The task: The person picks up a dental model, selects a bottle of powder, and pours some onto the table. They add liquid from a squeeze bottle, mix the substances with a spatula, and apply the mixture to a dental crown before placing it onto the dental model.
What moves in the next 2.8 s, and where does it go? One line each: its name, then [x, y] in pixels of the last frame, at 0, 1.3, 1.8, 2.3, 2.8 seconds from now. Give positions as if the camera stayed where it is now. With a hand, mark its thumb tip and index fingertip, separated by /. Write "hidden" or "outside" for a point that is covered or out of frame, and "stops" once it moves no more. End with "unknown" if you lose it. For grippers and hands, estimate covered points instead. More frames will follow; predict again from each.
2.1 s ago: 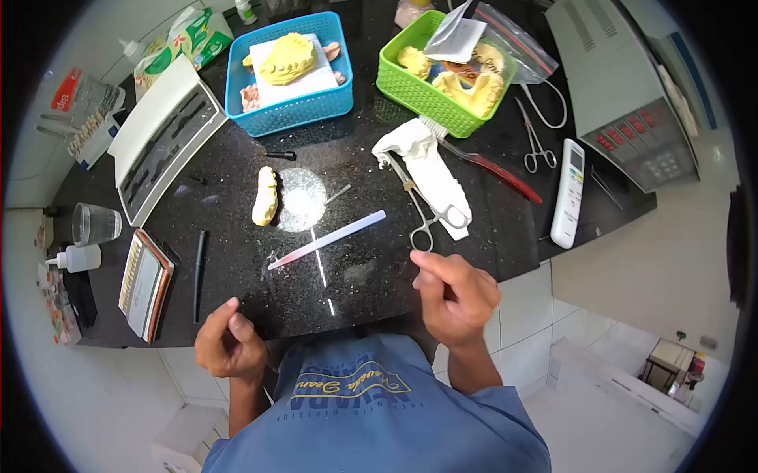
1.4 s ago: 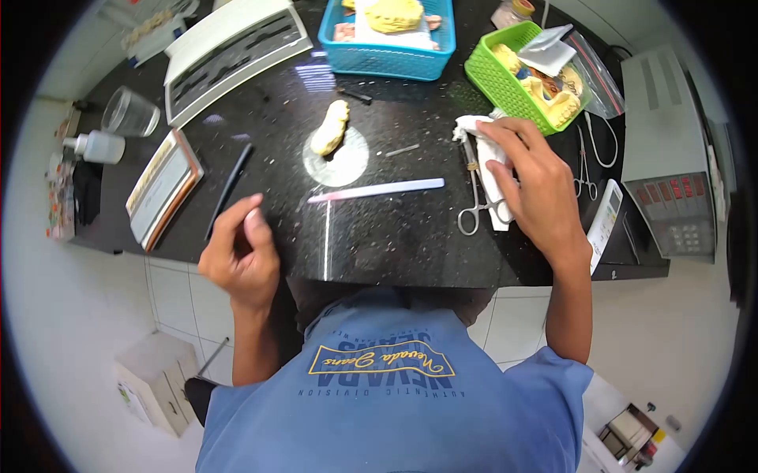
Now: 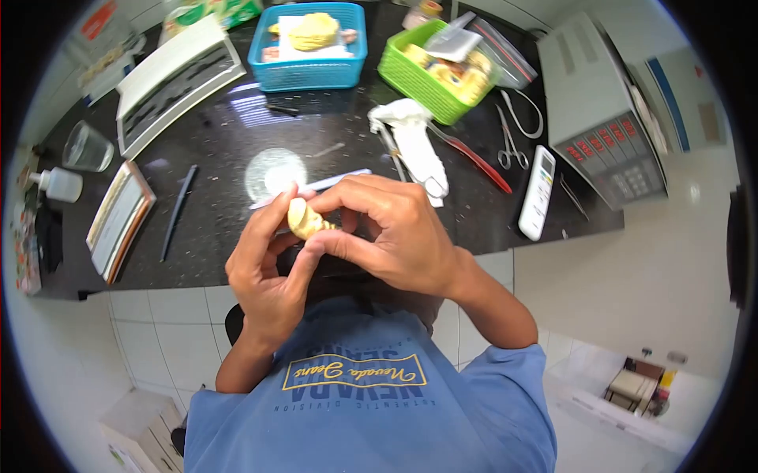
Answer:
yellow dental model: [307, 221] [344, 215] [351, 217] [354, 229] [362, 232]
left hand: [322, 238]/[292, 180] [345, 235]/[327, 181] [349, 238]/[330, 189] [362, 246]/[347, 213] [363, 253]/[369, 223]
right hand: [311, 245]/[317, 210] [359, 243]/[365, 222] [369, 238]/[375, 217] [377, 232]/[378, 208] [379, 231]/[378, 209]

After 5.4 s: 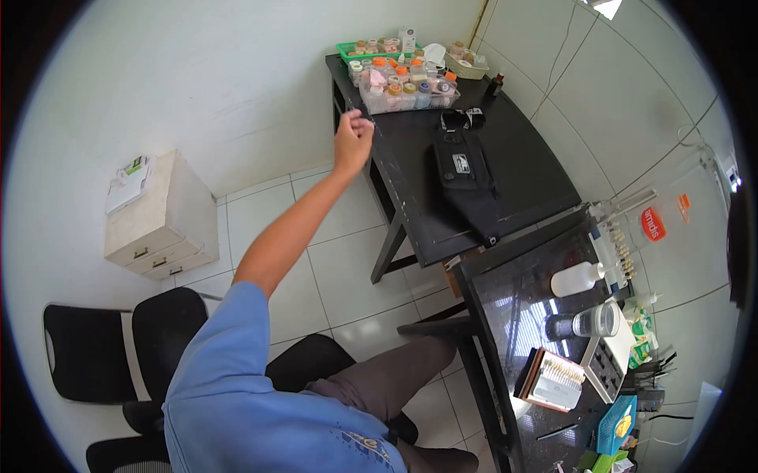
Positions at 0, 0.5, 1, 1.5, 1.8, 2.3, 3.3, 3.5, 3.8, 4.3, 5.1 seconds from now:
clear tray of powder bottles: [409, 92] [408, 91] [410, 105] [400, 125] [401, 140] [406, 147] [406, 147] [404, 148] [400, 147] [390, 149] [400, 147]
black waist bag: [464, 177] [464, 177] [464, 177] [505, 160] [494, 174] stops
orange-capped bottle with little powder: [448, 83] [448, 83] [448, 83] [448, 83] [448, 83] [448, 83] [467, 131] [465, 133] [460, 132] [437, 112] [437, 112]
orange-capped bottle of pink powder: [379, 71] [379, 71] [379, 71] [379, 71] [379, 71] [379, 71] [379, 71] [379, 71] [379, 71] [379, 71] [409, 107]

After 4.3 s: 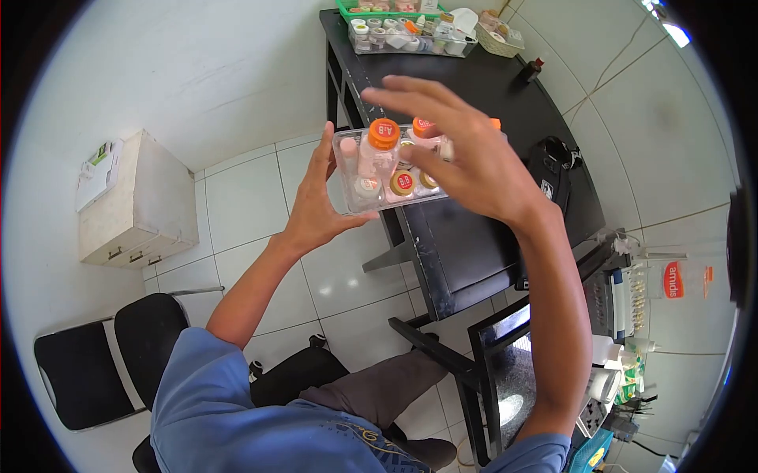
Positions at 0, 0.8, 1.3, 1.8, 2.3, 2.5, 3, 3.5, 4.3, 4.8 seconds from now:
clear tray of powder bottles: [409, 169] [423, 166] [423, 166] [421, 167] [422, 166] [421, 166] [438, 152] [471, 133] [472, 127] [472, 127]
orange-capped bottle of pink powder: [379, 148] [457, 126] [490, 237] stops
left hand: [377, 216]/[327, 121] [379, 216]/[327, 122] [377, 214]/[329, 122] [378, 214]/[329, 123] [377, 214]/[329, 123] [377, 214]/[329, 124] [400, 200]/[352, 112] [441, 179]/[397, 97] [401, 137]/[373, 102] [381, 129]/[376, 100]
right hand: [421, 138]/[395, 97] [464, 87]/[497, 118] [500, 235]/[511, 227] [480, 134]/[503, 125] [480, 166]/[507, 153] [484, 193]/[503, 180] [490, 350]/[505, 324] [461, 369]/[477, 349] [465, 362]/[482, 337] [463, 362]/[486, 350]

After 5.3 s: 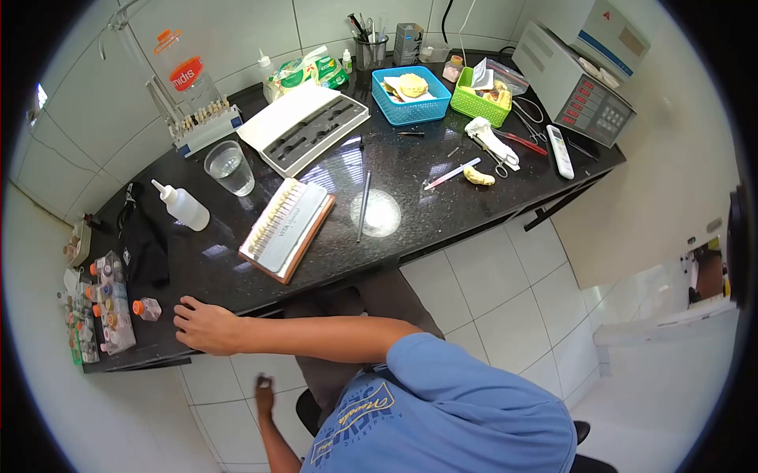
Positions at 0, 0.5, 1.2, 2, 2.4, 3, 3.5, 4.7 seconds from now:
yellow-capped bottle of pink powder: [452, 69] [452, 69] [447, 48] [432, 210] [409, 212] [414, 209] [399, 204] [406, 222]
pale plastic mixing spatula: [452, 174] [452, 174] [452, 174] [452, 174] [452, 174] [436, 185] [428, 148] [432, 191]
left hand: [268, 380]/[263, 376] [308, 403]/[302, 403] [307, 407]/[298, 409] [261, 356]/[252, 348] [381, 272]/[379, 256] [431, 226]/[410, 180] [420, 210]/[382, 172] [421, 235]/[386, 202]
right hand: [195, 347]/[190, 338] [437, 43]/[434, 35] [458, 48]/[446, 23] [426, 189]/[445, 175] [426, 175]/[441, 161] [451, 177]/[446, 169] [421, 158]/[418, 151] [426, 223]/[407, 195]

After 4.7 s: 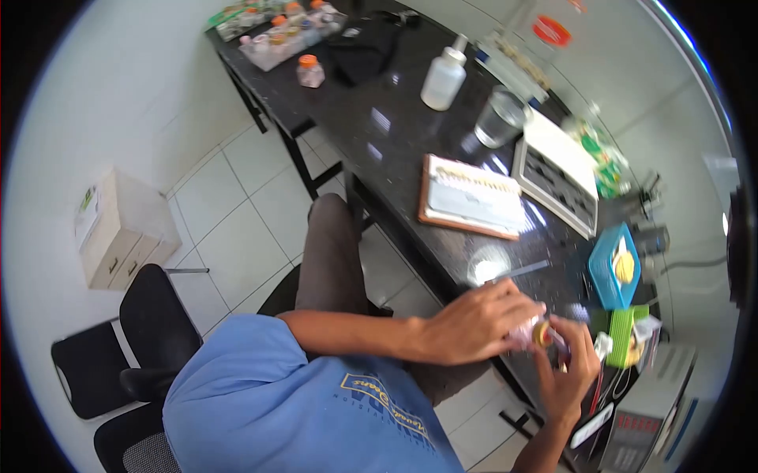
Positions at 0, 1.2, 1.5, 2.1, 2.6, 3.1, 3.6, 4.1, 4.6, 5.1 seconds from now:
yellow-capped bottle of pink powder: [529, 332] [263, 36] [223, 31] [251, 27] stops
yellow flip-cap bottle with little powder: hidden hidden hidden outside outside outside outside outside outside [489, 96]
pale plastic mixing spatula: [557, 341] [319, 81] [290, 63] [288, 28] [284, 4] outside outside outside outside [496, 189]
left hand: [516, 348]/[541, 305] [265, 52]/[267, 27] [227, 38]/[221, 25] [252, 34]/[248, 22] [251, 38]/[249, 25] [253, 43]/[250, 27] unknown
right hand: [530, 349]/[553, 322] [267, 40]/[275, 25] [248, 28]/[254, 19] outside outside outside outside outside outside [517, 84]/[551, 90]

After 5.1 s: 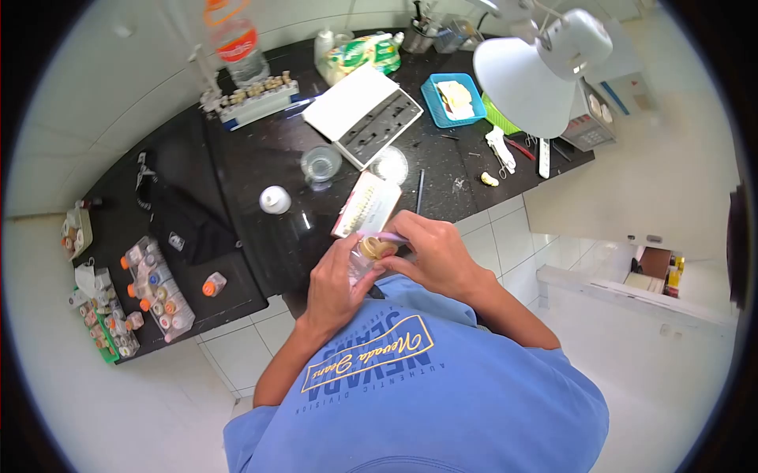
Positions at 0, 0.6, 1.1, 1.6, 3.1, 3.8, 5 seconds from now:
yellow flip-cap bottle with little powder: [366, 255] [425, 243] [423, 287] [439, 279] [469, 229] [473, 232] [478, 236]
pale plastic mixing spatula: [388, 236] [450, 215] [467, 290] [445, 215] [495, 224] [489, 229] [486, 234]
left hand: [378, 269]/[362, 235] [440, 244]/[431, 221] [443, 284]/[418, 269] [458, 284]/[436, 260] [471, 235]/[468, 220] [472, 242]/[471, 224] [474, 243]/[480, 224]
right hand: [383, 263]/[387, 238] [454, 208]/[456, 182] [453, 275]/[443, 260] [452, 207]/[449, 193] [512, 223]/[508, 220] [493, 229]/[493, 226] [493, 234]/[495, 233]

